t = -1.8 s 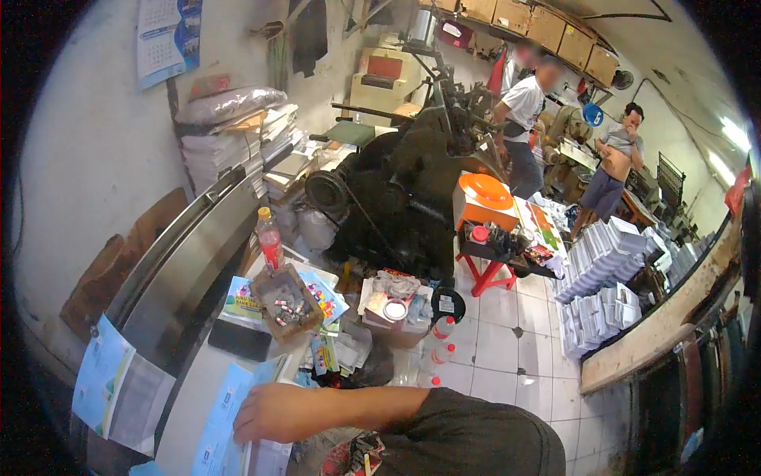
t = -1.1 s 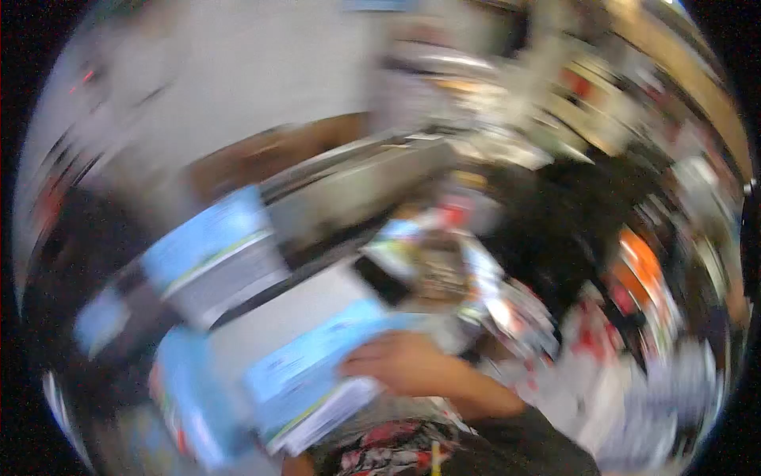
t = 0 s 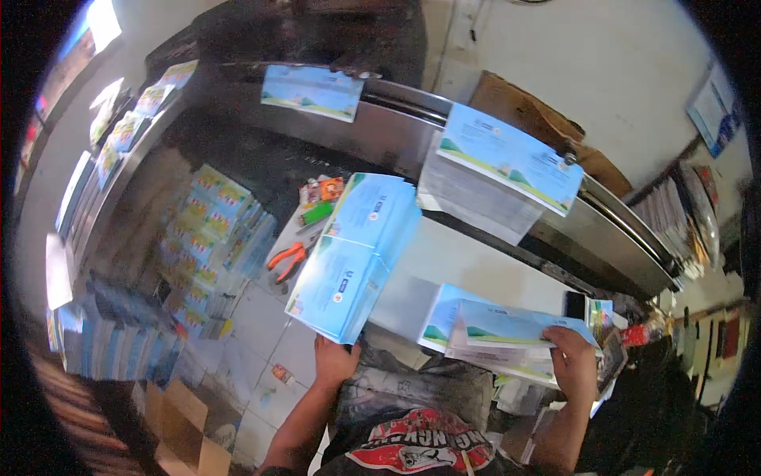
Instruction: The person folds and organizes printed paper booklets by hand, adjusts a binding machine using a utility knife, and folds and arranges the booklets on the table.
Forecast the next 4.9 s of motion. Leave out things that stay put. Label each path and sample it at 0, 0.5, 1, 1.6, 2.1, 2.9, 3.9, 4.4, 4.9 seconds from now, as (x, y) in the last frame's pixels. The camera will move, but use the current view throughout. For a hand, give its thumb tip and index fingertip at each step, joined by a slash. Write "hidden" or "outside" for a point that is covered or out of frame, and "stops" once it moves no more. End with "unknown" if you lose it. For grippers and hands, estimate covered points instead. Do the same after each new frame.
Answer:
blue printed booklet: (523, 330) (509, 336) (510, 333) (507, 328) (526, 330) (496, 80) (465, 136) stops
blue printed booklet: hidden hidden hidden hidden hidden (490, 333) (527, 339) (610, 220) (610, 220)
right hand: (555, 351)/(548, 334) (527, 366)/(522, 348) (525, 368)/(520, 348) (523, 369)/(522, 344) (587, 319)/(583, 312) (512, 97)/(501, 78) (577, 329)/(571, 307) (595, 270)/(598, 251) (503, 381)/(506, 343)

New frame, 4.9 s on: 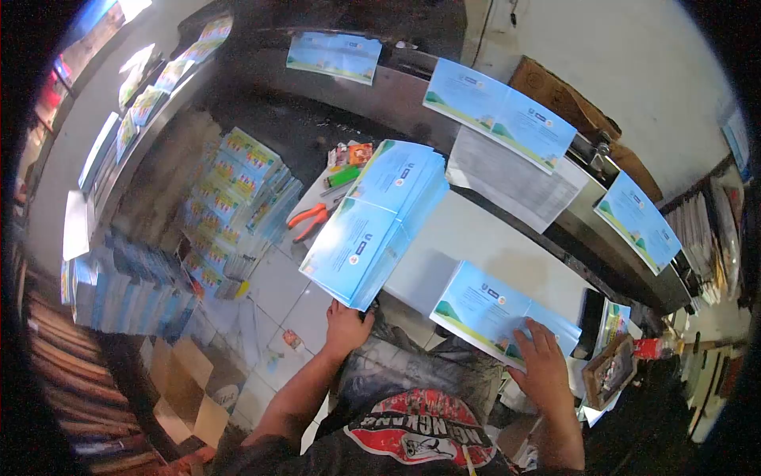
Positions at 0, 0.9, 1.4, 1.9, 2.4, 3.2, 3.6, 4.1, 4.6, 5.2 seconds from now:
blue printed booklet: (505, 317) (680, 157) (534, 134) (534, 134) (534, 134) (534, 134) (534, 134) (534, 134) (534, 134) hidden
blue printed booklet: hidden (509, 321) (509, 321) (510, 313) (643, 188) (535, 135) stops
blue printed booklet: hidden hidden hidden hidden (509, 321) (506, 317) (691, 159) (338, 58) stops
blue printed booklet: hidden hidden hidden hidden hidden hidden (507, 322) (507, 322) (506, 320) (640, 208)
right hand: (511, 372)/(520, 332) (696, 226)/(697, 203) (540, 334)/(555, 297) (536, 349)/(531, 329) (665, 237)/(664, 218) (529, 353)/(528, 335) (699, 220)/(704, 198) (545, 330)/(561, 293) (545, 343)/(538, 330) (646, 243)/(644, 223)

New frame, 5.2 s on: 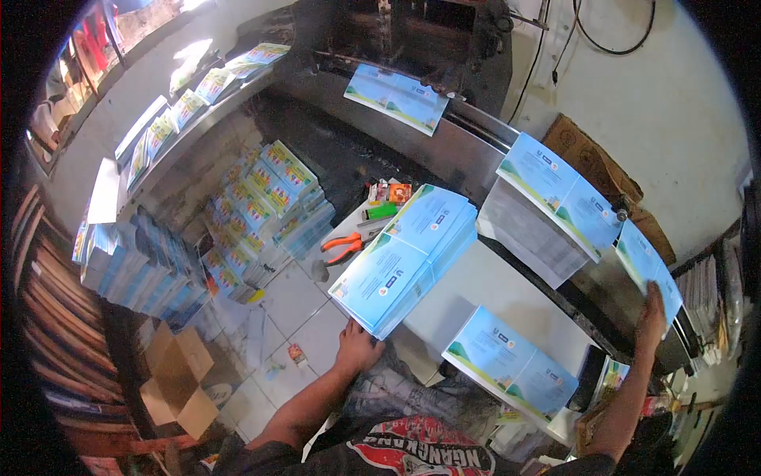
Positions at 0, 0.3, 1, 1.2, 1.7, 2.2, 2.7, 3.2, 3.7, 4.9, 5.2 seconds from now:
blue printed booklet: (648, 271) (561, 199) (561, 199) (561, 199) (561, 199) (561, 199) (561, 199) (561, 199) (561, 199) hidden hidden
blue printed booklet: (511, 364) (511, 364) (574, 330) (695, 237) (628, 275) stops
blue printed booklet: hidden hidden (514, 363) (514, 363) (514, 363) (510, 363) (662, 245) (396, 99) stops
blue printed booklet: hidden hidden hidden hidden hidden hidden (511, 364) (511, 364) (513, 361) (379, 118) (379, 118)
right hand: (651, 304)/(652, 285) (586, 349)/(595, 332) (633, 333)/(632, 324) (700, 289)/(704, 265) (608, 343)/(617, 323) (532, 390)/(530, 372) (676, 286)/(679, 268) (549, 367)/(565, 340) (568, 364)/(566, 353) (498, 407)/(513, 370) (547, 384)/(547, 368)

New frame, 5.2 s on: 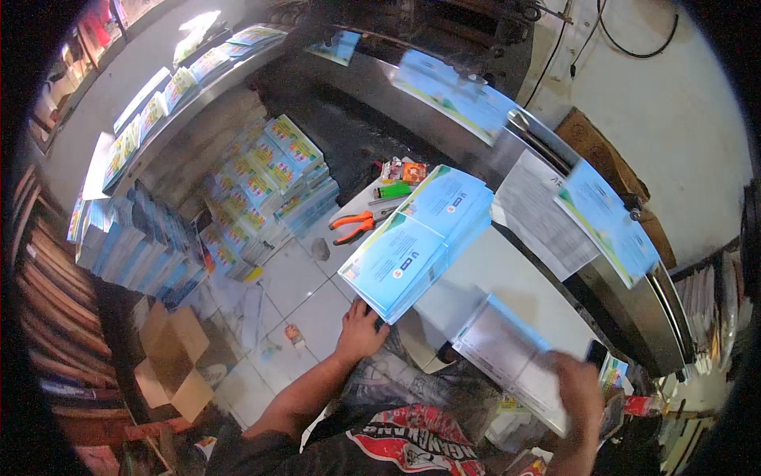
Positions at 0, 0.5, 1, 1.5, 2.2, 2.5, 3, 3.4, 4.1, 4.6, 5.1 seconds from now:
blue printed booklet: (514, 357) (659, 270) (566, 194) (566, 194) (566, 194) (566, 194) (566, 194) (566, 194) (566, 194) hidden hidden
blue printed booklet: hidden (519, 352) (519, 352) (615, 301) (647, 285) stops
blue printed booklet: hidden hidden hidden (519, 354) (519, 354) (516, 352) (692, 242) (649, 276) (575, 189) stops
blue printed booklet: hidden hidden hidden hidden hidden hidden (518, 354) (518, 354) (513, 352) (699, 242) (585, 198)
right hand: (555, 376)/(555, 361) (664, 304)/(665, 284) (515, 382)/(539, 347) (655, 320)/(660, 300) (614, 330)/(622, 312) (503, 395)/(521, 364) (698, 293)/(704, 277) (649, 309)/(652, 290) (535, 384)/(536, 364) (696, 288)/(704, 269) (592, 343)/(602, 322)

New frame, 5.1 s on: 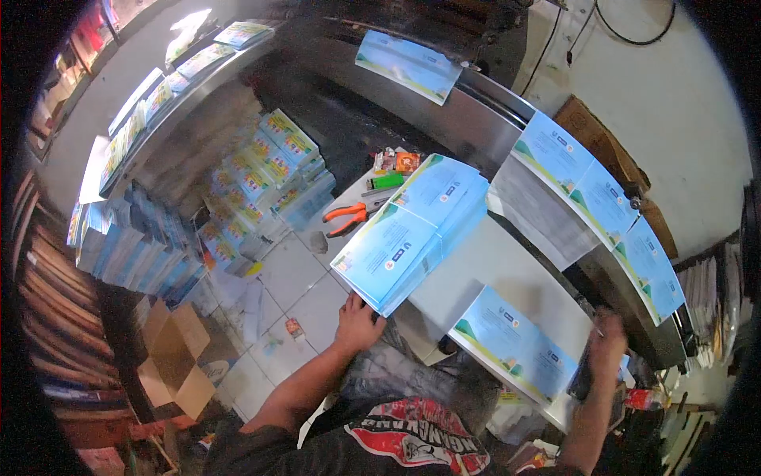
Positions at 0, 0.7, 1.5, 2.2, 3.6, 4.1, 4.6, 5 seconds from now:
blue printed booklet: (516, 345) (577, 312) (406, 49) stops
blue printed booklet: hidden (513, 345) (513, 345) (579, 306) (581, 157) stops
blue printed booklet: hidden hidden hidden (514, 346) (514, 333) (663, 253) (575, 169) (575, 169)
blue printed booklet: hidden hidden hidden hidden hidden (519, 344) (515, 342) (550, 327)
left hand: (383, 319)/(377, 298) (381, 320)/(375, 297) (383, 319)/(378, 297) (381, 321)/(375, 297) (415, 232)/(406, 195) (430, 268)/(430, 233) (414, 257)/(402, 221) (414, 256)/(402, 222)
right hand: (592, 335)/(602, 314) (631, 326)/(631, 318) (549, 354)/(570, 324) (629, 329)/(628, 311) (540, 369)/(536, 355) (670, 289)/(674, 270) (498, 390)/(518, 353) (606, 335)/(605, 320)

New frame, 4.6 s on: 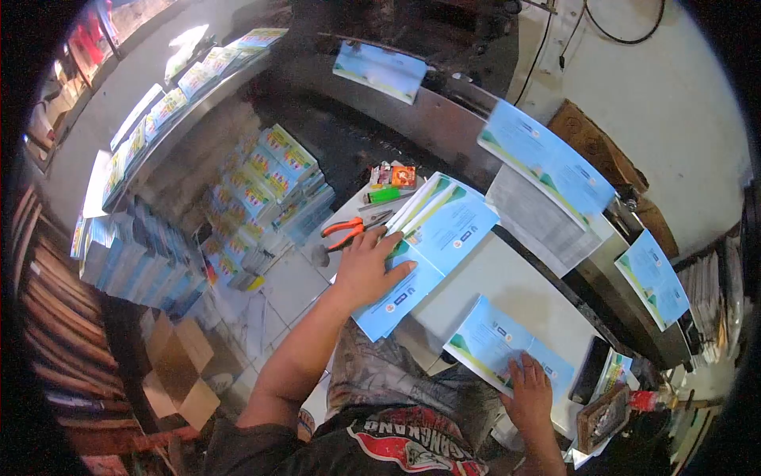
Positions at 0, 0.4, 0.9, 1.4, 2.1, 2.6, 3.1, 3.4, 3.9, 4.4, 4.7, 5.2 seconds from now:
blue printed booklet: (511, 351) (548, 335) (650, 272) (402, 78) stops
blue printed booklet: hidden (502, 349) (502, 349) (512, 352) (697, 245) (568, 181) stops
blue printed booklet: hidden hidden hidden hidden (511, 351) (511, 351) (503, 356) (697, 253) (650, 274) stops
thick stack of blue booklets: (414, 253) (417, 254) (420, 255) (416, 253) (418, 253) (419, 251) (419, 251) (421, 253) (418, 253) (405, 250) (403, 244) (462, 264)
left hand: (410, 269)/(397, 234) (410, 268)/(398, 235) (410, 269)/(397, 235) (411, 269)/(398, 236) (410, 268)/(398, 236) (411, 269)/(399, 236) (410, 269)/(397, 236) (410, 269)/(399, 235) (410, 267)/(398, 231) (410, 243)/(385, 220) (406, 241)/(395, 230) (411, 240)/(391, 230)
right hand: (498, 398)/(517, 361) (606, 340)/(604, 325) (645, 318)/(648, 299) (503, 398)/(517, 367) (693, 298)/(699, 276) (537, 368)/(558, 335) (554, 373)/(552, 361) (699, 307)/(705, 282) (613, 320)/(622, 301) (423, 267)/(426, 269) (411, 255)/(410, 259) (484, 294)/(499, 269)

